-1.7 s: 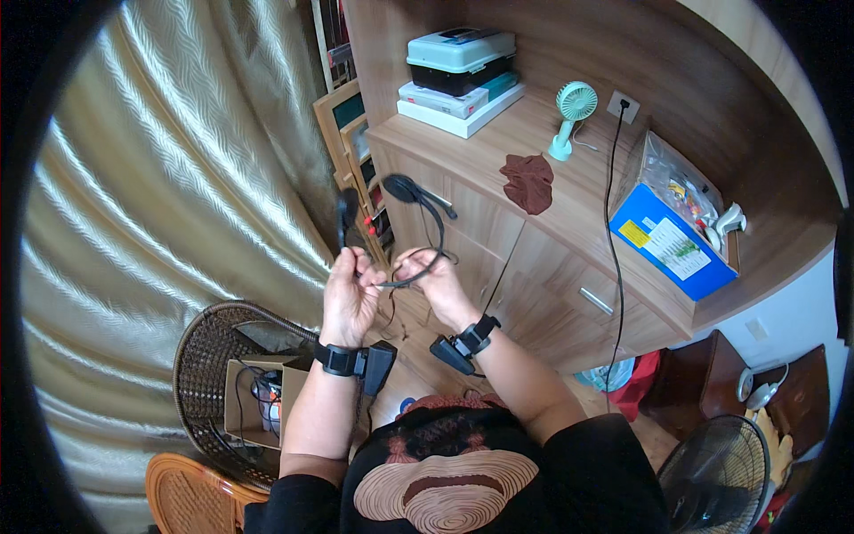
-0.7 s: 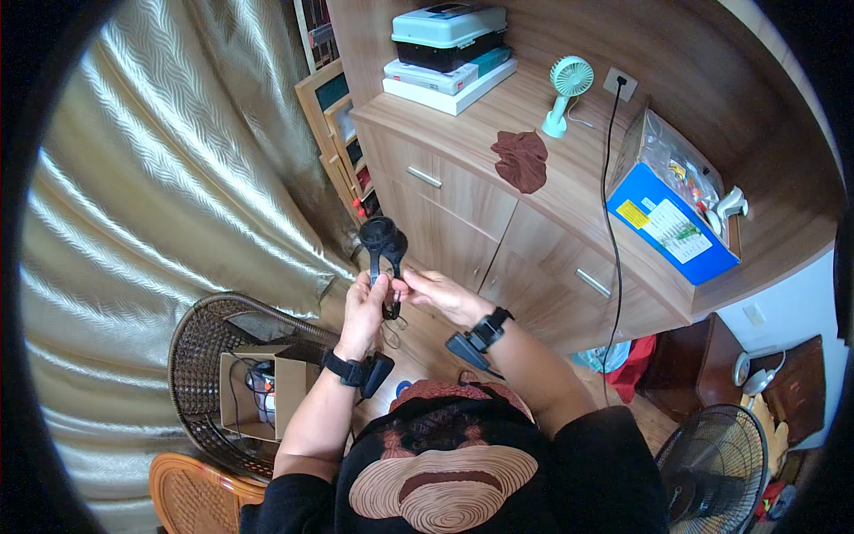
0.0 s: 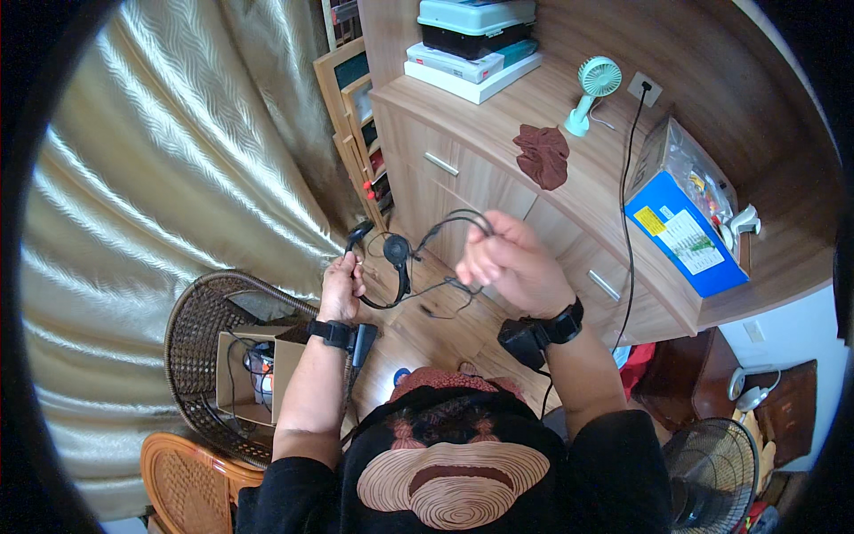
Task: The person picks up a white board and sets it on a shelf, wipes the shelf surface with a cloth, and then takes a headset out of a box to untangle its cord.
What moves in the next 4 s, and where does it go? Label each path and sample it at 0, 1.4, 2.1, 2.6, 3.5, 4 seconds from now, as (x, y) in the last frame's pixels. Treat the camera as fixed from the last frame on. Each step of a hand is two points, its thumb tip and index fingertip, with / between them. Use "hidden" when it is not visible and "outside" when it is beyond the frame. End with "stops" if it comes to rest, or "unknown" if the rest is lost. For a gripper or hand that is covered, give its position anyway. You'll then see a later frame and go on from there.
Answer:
black wired headset: (384, 260) (331, 145) (346, 162) (384, 129) (402, 183) (380, 183)
left hand: (349, 252)/(357, 258) (317, 191)/(324, 184) (325, 196)/(332, 192) (340, 171)/(353, 167) (364, 218)/(374, 214) (337, 191)/(348, 189)
right hand: (492, 243)/(473, 237) (599, 218)/(582, 220) (660, 192)/(642, 180) (439, 244)/(439, 218) (425, 174)/(423, 168) (462, 191)/(467, 198)

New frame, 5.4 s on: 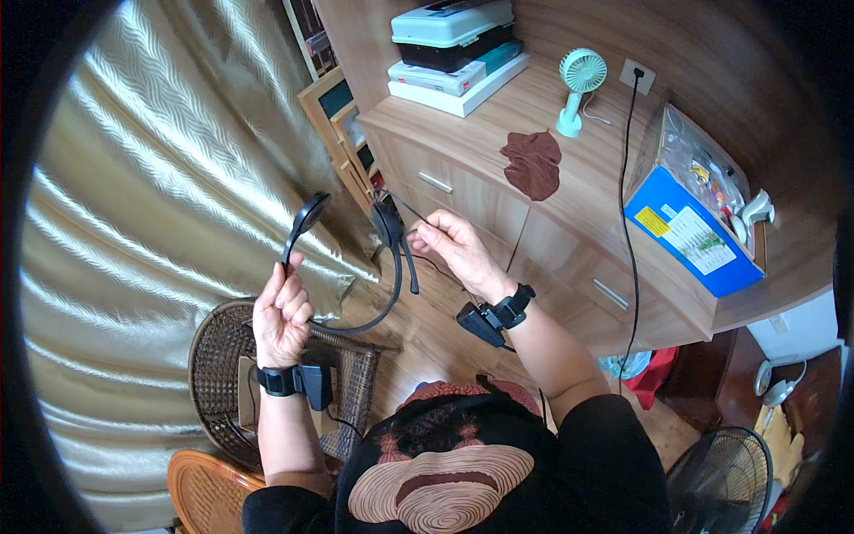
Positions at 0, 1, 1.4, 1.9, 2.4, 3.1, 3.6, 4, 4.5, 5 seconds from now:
black wired headset: (360, 254) (364, 271) (382, 257) (402, 280) (400, 264) (448, 231) (440, 264) (364, 240) (326, 253) (364, 256)
brown cloth: (532, 163) (523, 156) (492, 176) (399, 250) (435, 236) (413, 280) (451, 246) (438, 274) (499, 186) (568, 178)
left hand: (274, 267)/(296, 255) (324, 292)/(337, 290) (353, 281)/(367, 291) (386, 308)/(385, 300) (393, 290)/(402, 293) (397, 243)/(405, 225) (434, 317)/(435, 300) (313, 269)/(344, 291) (239, 270)/(270, 295) (296, 229)/(317, 256)
right hand: (423, 224)/(415, 236) (520, 175)/(532, 147) (500, 170)/(503, 168) (413, 231)/(408, 221) (437, 230)/(427, 201) (399, 297)/(401, 261) (472, 231)/(452, 213) (450, 303)/(449, 262) (517, 201)/(514, 179) (407, 326)/(380, 244)

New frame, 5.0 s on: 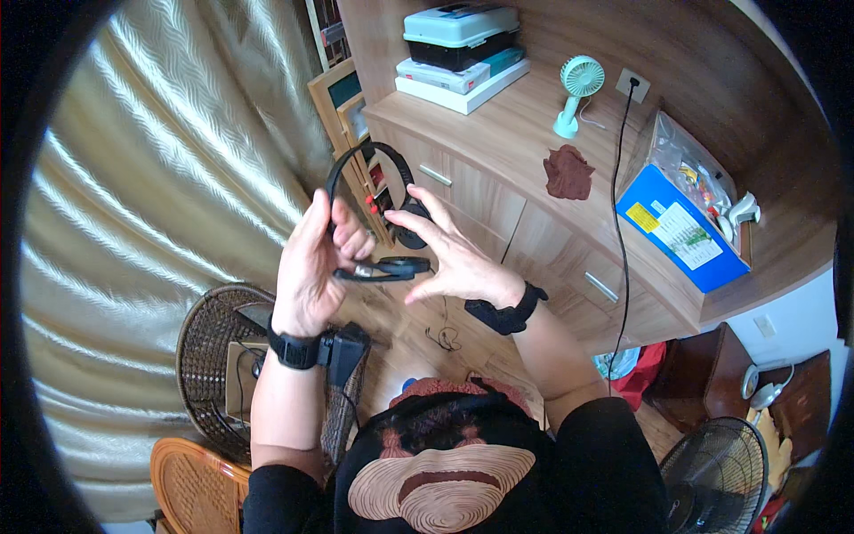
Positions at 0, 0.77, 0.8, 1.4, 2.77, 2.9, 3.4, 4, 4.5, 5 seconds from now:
black wired headset: (380, 220) (450, 158) (455, 161) (444, 339) (461, 242) (454, 246) (513, 231) (469, 328) (523, 222) (540, 214)
left hand: (315, 191)/(336, 217) (426, 294)/(431, 294) (414, 290)/(419, 291) (414, 264)/(420, 274) (401, 293)/(398, 299) (399, 293)/(394, 295) (419, 256)/(415, 276) (417, 274)/(416, 282) (386, 272)/(389, 274) (393, 287)/(392, 277)
right hand: (411, 300)/(391, 216) (462, 216)/(464, 184) (470, 217)/(475, 185) (530, 368)/(505, 327) (492, 287)/(493, 271) (486, 289)/(486, 275) (562, 314)/(535, 258) (511, 347)/(495, 325) (591, 272)/(557, 259) (587, 250)/(573, 244)

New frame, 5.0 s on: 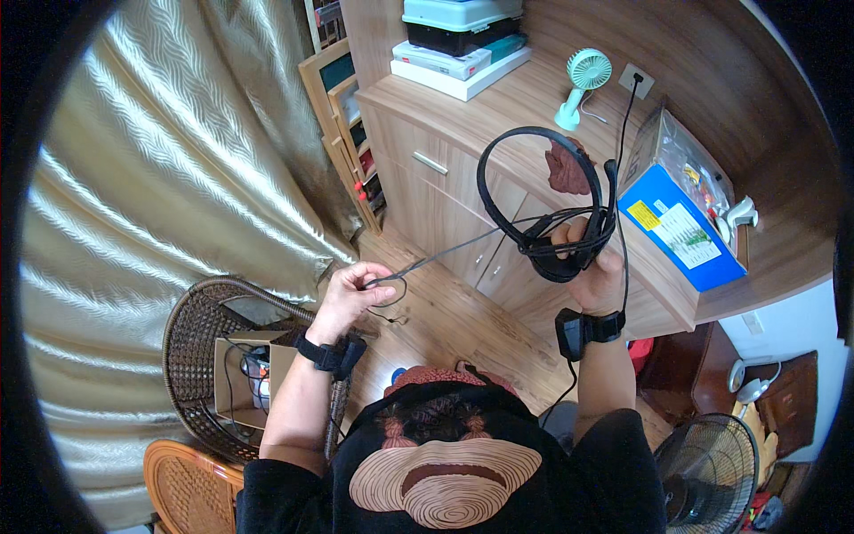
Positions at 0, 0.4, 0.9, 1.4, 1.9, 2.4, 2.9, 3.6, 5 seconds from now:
black wired headset: (554, 214) (558, 213) (569, 213) (583, 175) (585, 185) (563, 211) (576, 207) (632, 201) (536, 137)
left hand: (392, 284)/(390, 273) (385, 280)/(395, 274) (384, 284)/(385, 275) (406, 356)/(434, 336) (411, 345)/(426, 349) (428, 339)/(409, 313) (307, 199)/(324, 215) (316, 243)/(304, 243) (411, 192)/(426, 206)
right hand: (602, 255)/(585, 247) (601, 251)/(581, 239) (616, 262)/(583, 234) (628, 220)/(600, 195) (634, 234)/(603, 205) (606, 261)/(578, 226) (601, 248)/(584, 220) (644, 237)/(639, 216) (515, 173)/(523, 167)

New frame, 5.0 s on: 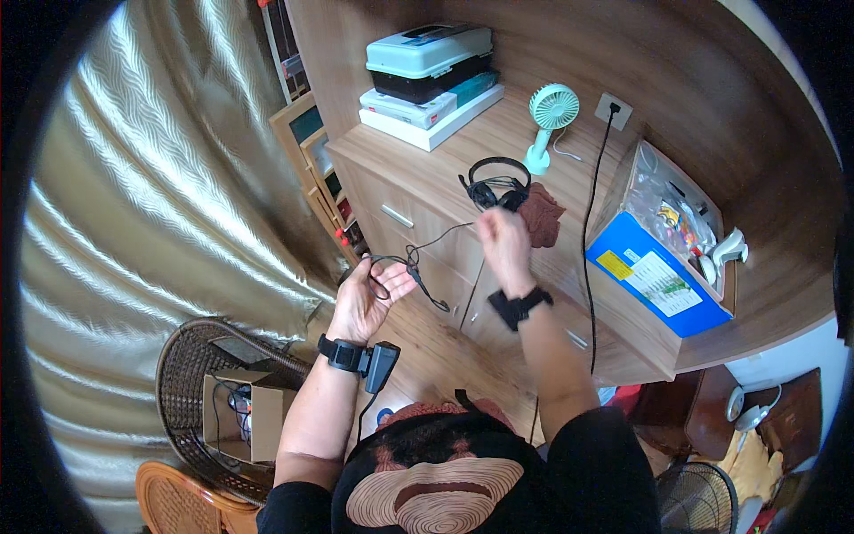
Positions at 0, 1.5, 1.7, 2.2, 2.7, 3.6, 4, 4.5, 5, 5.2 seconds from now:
left hand: (364, 255)/(375, 271) (404, 273)/(391, 256) (403, 278)/(394, 257) (415, 285)/(401, 247) (428, 305)/(424, 257) (410, 320)/(435, 273) (413, 327)/(428, 273) (405, 295)/(401, 269) (356, 281)/(352, 266) (332, 304)/(339, 299)
right hand: (473, 229)/(483, 222) (449, 335)/(441, 335) (466, 316)/(453, 316) (480, 302)/(479, 301) (468, 320)/(471, 319) (440, 309)/(448, 306) (428, 309)/(442, 308) (456, 299)/(461, 302) (471, 287)/(475, 287) (469, 286)/(469, 283)

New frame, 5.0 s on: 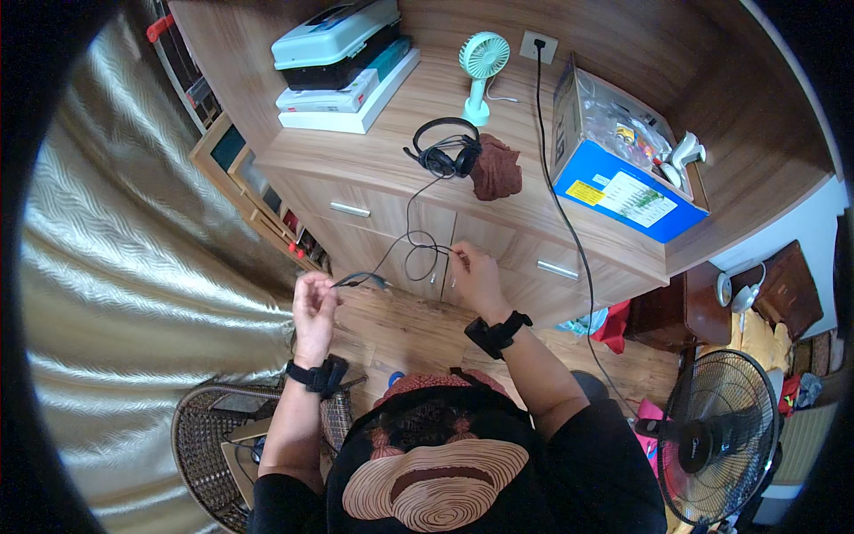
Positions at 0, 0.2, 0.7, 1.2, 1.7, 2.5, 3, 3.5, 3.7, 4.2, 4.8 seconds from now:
left hand: (335, 292)/(326, 277) (316, 323)/(321, 316) (405, 284)/(398, 259) (431, 273)/(435, 265) (402, 254)/(406, 254) (409, 273)/(415, 270) (406, 268)/(414, 265) (418, 286)/(430, 279) (418, 290)/(429, 282) (403, 279)/(409, 278) (390, 270)/(400, 265)
right hand: (452, 256)/(455, 254) (450, 256)/(449, 252) (435, 270)/(432, 267) (443, 270)/(438, 259) (440, 252)/(439, 248) (490, 242)/(484, 237) (428, 274)/(436, 269) (442, 264)/(438, 267) (460, 255)/(451, 259) (538, 267)/(529, 264) (437, 291)/(441, 285)

